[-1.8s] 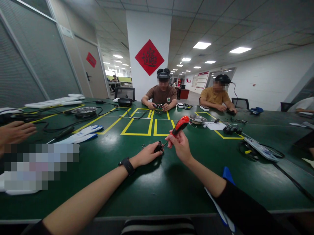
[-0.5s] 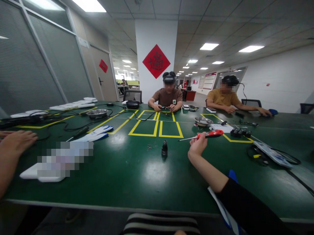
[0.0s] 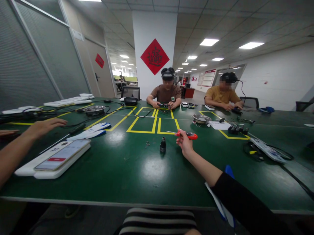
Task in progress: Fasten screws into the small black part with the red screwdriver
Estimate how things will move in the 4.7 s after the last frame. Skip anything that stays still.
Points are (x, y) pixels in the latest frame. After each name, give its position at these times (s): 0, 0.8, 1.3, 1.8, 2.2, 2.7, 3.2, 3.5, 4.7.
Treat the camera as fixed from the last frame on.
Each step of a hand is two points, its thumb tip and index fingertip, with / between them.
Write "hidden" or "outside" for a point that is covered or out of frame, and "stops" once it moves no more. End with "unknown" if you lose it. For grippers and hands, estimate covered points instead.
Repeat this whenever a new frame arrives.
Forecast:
red and black screwdriver: (184, 135) (179, 135) (170, 138) (171, 136) (177, 135) (170, 144) (169, 149) stops
right hand: (181, 131)/(179, 131) (178, 132)/(177, 135) (171, 136)/(171, 136) (173, 134)/(173, 134) (181, 132)/(181, 134) (173, 146)/(168, 146) (167, 141)/(166, 139) (166, 142)/(165, 141) (166, 145)/(167, 145)

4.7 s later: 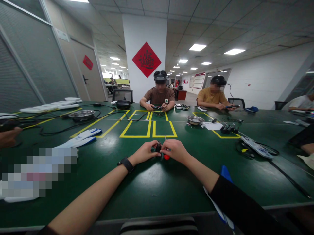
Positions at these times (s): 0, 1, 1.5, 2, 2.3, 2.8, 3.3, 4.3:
red and black screwdriver: (166, 155) (179, 131) (182, 134) (178, 136) (178, 136) (180, 135) (178, 135) (176, 130)
left hand: (162, 155)/(161, 148) (163, 154)/(163, 145) (163, 152)/(163, 146) (163, 152)/(162, 148) (163, 150)/(162, 148) stops
right hand: (163, 149)/(164, 149) (176, 134)/(175, 130) (178, 136)/(176, 134) (171, 140)/(171, 137) (172, 139)/(171, 136) (174, 138)/(173, 136) (171, 139)/(171, 135) (171, 136)/(170, 128)

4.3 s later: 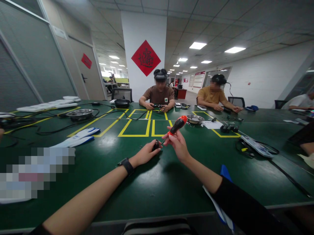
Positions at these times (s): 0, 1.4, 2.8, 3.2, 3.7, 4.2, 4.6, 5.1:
red and black screwdriver: (175, 129) (173, 131) (177, 134) (178, 133) (178, 134) (173, 135) stops
right hand: (170, 135)/(169, 128) (168, 136)/(170, 131) (169, 136)/(169, 135) (173, 135)/(175, 128) (169, 136)/(172, 134) (166, 140)/(166, 133) stops

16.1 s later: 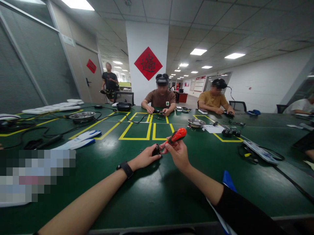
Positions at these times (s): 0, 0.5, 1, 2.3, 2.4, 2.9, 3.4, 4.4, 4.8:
red and black screwdriver: (173, 138) (175, 137) (176, 137) (174, 140) (174, 139) (174, 136) (175, 138) (174, 134) (176, 145)

